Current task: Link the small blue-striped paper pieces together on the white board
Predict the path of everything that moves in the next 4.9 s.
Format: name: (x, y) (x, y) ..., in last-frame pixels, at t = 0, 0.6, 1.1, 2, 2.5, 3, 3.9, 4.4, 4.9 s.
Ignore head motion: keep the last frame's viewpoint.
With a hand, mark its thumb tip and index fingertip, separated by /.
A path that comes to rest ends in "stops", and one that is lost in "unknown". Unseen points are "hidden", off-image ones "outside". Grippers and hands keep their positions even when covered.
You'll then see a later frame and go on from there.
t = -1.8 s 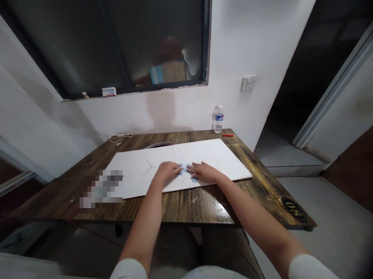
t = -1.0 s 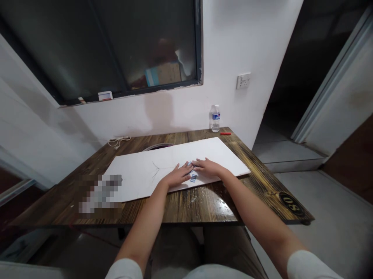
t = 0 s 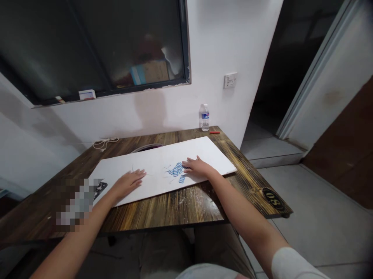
blue-striped paper piece: (182, 179) (182, 179) (179, 181) (177, 183) (179, 185) (172, 178) (167, 179) stops
left hand: (140, 179)/(143, 174) (173, 174)/(173, 169) (178, 170)/(179, 165) (175, 175)/(178, 167) (173, 183)/(178, 185) unknown
right hand: (184, 172)/(180, 167) (186, 170)/(185, 172) (184, 171)/(179, 171) (182, 178)/(179, 181) (178, 176)/(172, 169) (184, 179)/(179, 176) (187, 174)/(185, 179) (178, 173)/(176, 176) (183, 171)/(179, 166)

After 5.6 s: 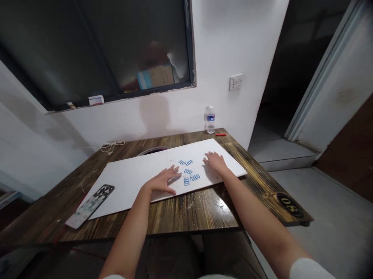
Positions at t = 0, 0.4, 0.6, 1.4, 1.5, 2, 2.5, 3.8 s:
left hand: (176, 194)/(182, 174) (175, 199)/(184, 179) (174, 200)/(183, 179) (173, 179)/(175, 179) (176, 180)/(179, 177) (180, 185)/(186, 184) (178, 181)/(181, 171) (180, 181)/(184, 174)
right hand: (204, 160)/(203, 156) (208, 161)/(209, 163) (208, 161)/(209, 162) (197, 179)/(198, 173) (194, 181)/(196, 174) (192, 170)/(191, 167) (191, 181)/(185, 180) (189, 166)/(184, 165)

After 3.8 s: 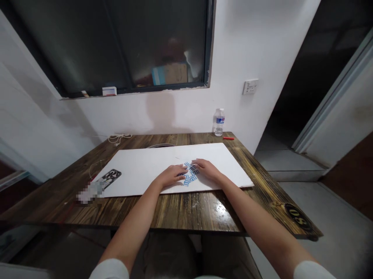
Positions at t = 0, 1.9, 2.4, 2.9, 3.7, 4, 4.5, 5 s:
right hand: (195, 165)/(190, 163) (196, 180)/(192, 180) (193, 182)/(188, 171) (200, 181)/(196, 179) (197, 191)/(198, 191) (193, 182)/(194, 185) (202, 167)/(202, 161) (199, 189)/(190, 179)

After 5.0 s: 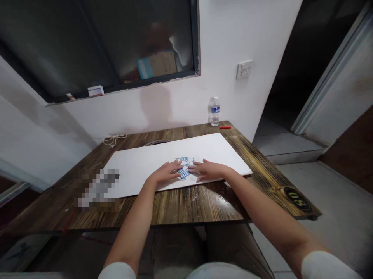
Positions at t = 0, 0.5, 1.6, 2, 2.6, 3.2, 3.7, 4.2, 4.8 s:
left hand: (181, 176)/(184, 166) (179, 173)/(183, 167) (180, 170)/(182, 169) (178, 171)/(180, 171) (178, 174)/(180, 165) (178, 172)/(180, 172) (176, 168)/(176, 171) (176, 168)/(176, 169) (174, 164)/(176, 163)
right hand: (198, 183)/(187, 174) (200, 167)/(198, 165) (190, 186)/(181, 177) (188, 192)/(179, 187) (188, 183)/(183, 174) (188, 184)/(182, 173) (187, 185)/(180, 175) (189, 177)/(184, 170) (201, 157)/(199, 159)

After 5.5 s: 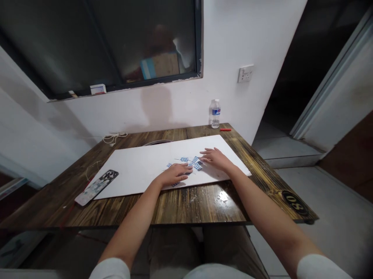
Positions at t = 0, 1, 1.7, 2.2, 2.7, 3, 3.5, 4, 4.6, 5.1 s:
blue-striped paper piece: (184, 160) (184, 160) (184, 160) (186, 159) (186, 157) (187, 156) (187, 154) stops
left hand: (189, 178)/(195, 172) (179, 166)/(181, 157) (181, 166)/(183, 162) (182, 164)/(185, 161) (183, 166)/(186, 161) (183, 167)/(186, 161) (176, 162)/(179, 157) (157, 164)/(162, 162) (166, 166)/(167, 163) (164, 161)/(169, 159)
right hand: (201, 159)/(199, 160) (191, 173)/(188, 162) (188, 172)/(186, 162) (188, 172)/(185, 160) (188, 169)/(185, 159) (187, 167)/(186, 158) (189, 154)/(189, 150) (210, 160)/(206, 159) (211, 159)/(210, 152) (209, 158)/(210, 161)

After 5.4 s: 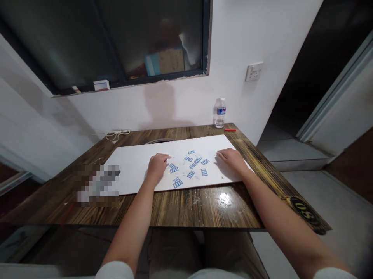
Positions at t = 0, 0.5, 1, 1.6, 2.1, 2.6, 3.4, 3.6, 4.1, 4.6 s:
blue-striped paper piece: (173, 168) (173, 168) (174, 169) (175, 168) (177, 170) (176, 171) (177, 167) (178, 165) (192, 168) (187, 160)
blue-striped paper piece: (204, 172) (204, 172) (204, 172) (204, 172) (204, 172) (203, 172) (204, 171) (203, 172) (196, 168) hidden
left hand: (166, 161)/(172, 158) (167, 161)/(173, 159) (170, 167)/(175, 167) (176, 165)/(177, 164) (176, 171)/(176, 164) (177, 163)/(178, 163) (181, 163)/(182, 163) (182, 163)/(183, 164) (192, 171)/(193, 168) (187, 161)/(184, 163)
right hand: (218, 154)/(216, 155) (217, 157)/(217, 157) (211, 160)/(208, 159) (209, 163)/(206, 162) (209, 163)/(206, 162) (204, 174)/(202, 166) (203, 177)/(204, 170) (204, 174)/(205, 171) (195, 167)/(196, 167) (191, 181)/(192, 173)

